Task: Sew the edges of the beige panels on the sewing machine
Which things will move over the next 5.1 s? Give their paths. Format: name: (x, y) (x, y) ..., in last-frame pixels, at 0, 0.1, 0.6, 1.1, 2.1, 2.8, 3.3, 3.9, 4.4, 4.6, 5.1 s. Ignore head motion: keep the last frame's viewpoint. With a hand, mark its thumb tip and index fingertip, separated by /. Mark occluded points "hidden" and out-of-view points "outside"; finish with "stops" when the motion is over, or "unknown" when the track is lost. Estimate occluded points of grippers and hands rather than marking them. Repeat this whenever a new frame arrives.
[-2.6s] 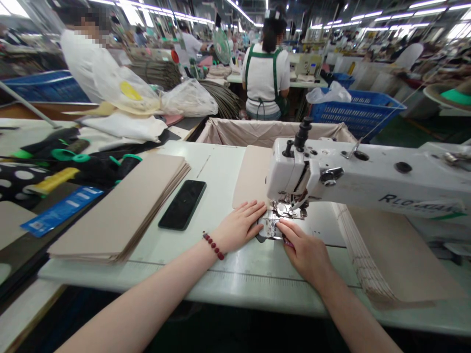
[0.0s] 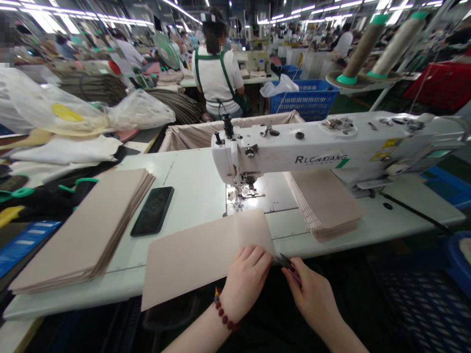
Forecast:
beige panel: (208, 255) (207, 255) (207, 256) (207, 256) (78, 221) (86, 223) stops
beige panel: (325, 197) (325, 197) (325, 197) (325, 197) (325, 197) (319, 198) (222, 283) (220, 262) (221, 259) (221, 258) (222, 249)
thread snips: (290, 268) (288, 268) (290, 268) (283, 262) (273, 243) (344, 242) (238, 249) (246, 215) stops
left hand: (269, 262)/(271, 263) (268, 261)/(270, 264) (269, 261)/(270, 265) (265, 270)/(265, 276) (67, 202)/(56, 210) (132, 211)/(132, 199) (235, 266)/(240, 239) (227, 240)/(231, 211) (228, 234)/(232, 208) (228, 233)/(232, 208) (224, 224)/(230, 207)
right hand: (288, 271)/(290, 275) (287, 273)/(290, 277) (288, 271)/(290, 275) (286, 267)/(287, 274) (274, 247)/(269, 233) (341, 248)/(328, 232) (233, 255)/(223, 248) (248, 215)/(236, 203) stops

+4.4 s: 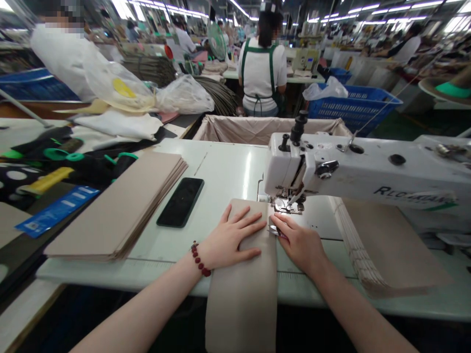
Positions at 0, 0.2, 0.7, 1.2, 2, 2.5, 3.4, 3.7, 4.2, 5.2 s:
beige panel: (243, 275) (243, 273) (244, 262) (246, 241) (250, 205) (249, 190) (251, 178) stops
left hand: (259, 253)/(268, 222) (259, 251)/(268, 222) (256, 238)/(266, 220) (254, 234)/(263, 220) stops

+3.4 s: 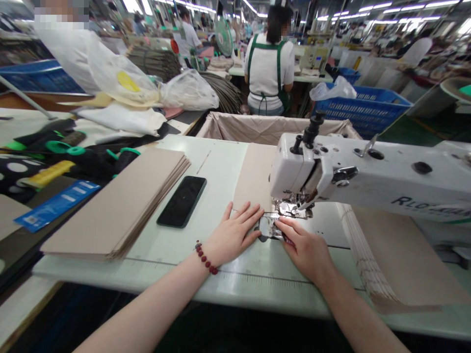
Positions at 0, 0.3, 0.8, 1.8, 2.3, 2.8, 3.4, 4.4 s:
beige panel: (255, 178) (256, 178) (254, 177) (256, 175) (226, 242) (227, 270) (245, 281) (242, 291)
thread snips: (286, 238) (286, 238) (286, 238) (285, 237) (303, 257) outside (348, 334) (345, 321)
right hand: (287, 239)/(276, 223) (287, 239)/(276, 223) (287, 239)/(276, 223) (287, 239)/(276, 224) (305, 264)/(294, 249) (349, 346)/(346, 352) (344, 339)/(343, 341) (343, 327)/(342, 329)

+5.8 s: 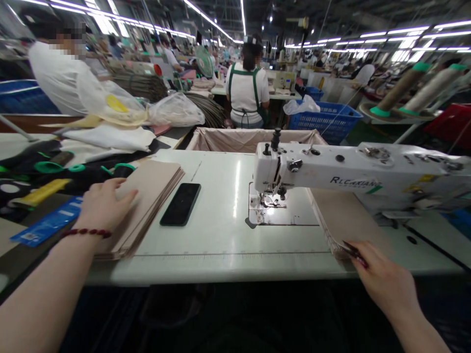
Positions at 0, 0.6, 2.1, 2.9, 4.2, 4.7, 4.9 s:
beige panel: (140, 203) (125, 205) stops
beige panel: (350, 221) (246, 294) (241, 258) (241, 232) (242, 191) (243, 181) (243, 180)
thread snips: (355, 254) (267, 257) (270, 224) stops
left hand: (140, 190)/(135, 185) (262, 270)/(269, 244) (252, 227)/(258, 209) (247, 221)/(254, 210) (248, 222)/(255, 212) (249, 221)/(252, 204) (249, 220)/(252, 203)
right hand: (359, 255)/(349, 243) (259, 262)/(250, 254) (273, 224)/(262, 210) stops

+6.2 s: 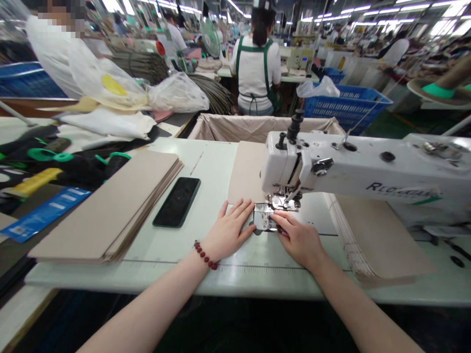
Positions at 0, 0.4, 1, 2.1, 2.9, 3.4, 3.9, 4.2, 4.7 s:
beige panel: (247, 174) (239, 214) (232, 270) (234, 272) (219, 290) (115, 196) (125, 202) (121, 201) (109, 203)
beige panel: (380, 233) (380, 233) (380, 233) (380, 233) (380, 233) (380, 233) (378, 233) (376, 233) (263, 306)
thread snips: (280, 228) (283, 230) (344, 298) (324, 305) (303, 291) (300, 278) (361, 291) (410, 301) (341, 264)
left hand: (255, 227)/(258, 205) (243, 215)/(243, 205) (266, 264)/(287, 259) (303, 299)/(304, 306) (241, 267)/(232, 249) (108, 176)/(97, 183) (122, 180)/(103, 188) (126, 179)/(110, 175) (276, 298)/(290, 266)
right hand: (282, 231)/(271, 215) (283, 231)/(274, 212) (334, 294)/(332, 298) (324, 315)/(323, 315) (305, 295)/(301, 272) (303, 284)/(295, 261) unknown

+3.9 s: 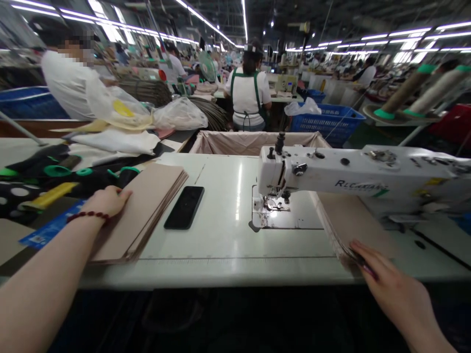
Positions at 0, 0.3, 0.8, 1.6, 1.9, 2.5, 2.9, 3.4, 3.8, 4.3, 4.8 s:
beige panel: (354, 224) (354, 224) (263, 288) (244, 268) (246, 266) (246, 266) (247, 265) (245, 251) (246, 234) (246, 215) (244, 199)
thread snips: (340, 267) (375, 269) (324, 248) (272, 225) stops
left hand: (137, 190)/(120, 197) (143, 188)/(129, 186) (274, 279)/(283, 251) (254, 236)/(258, 215) (254, 236)/(258, 215) (254, 237)/(259, 215) (254, 235)/(258, 214) (253, 235)/(259, 217) (253, 236)/(260, 218) unknown

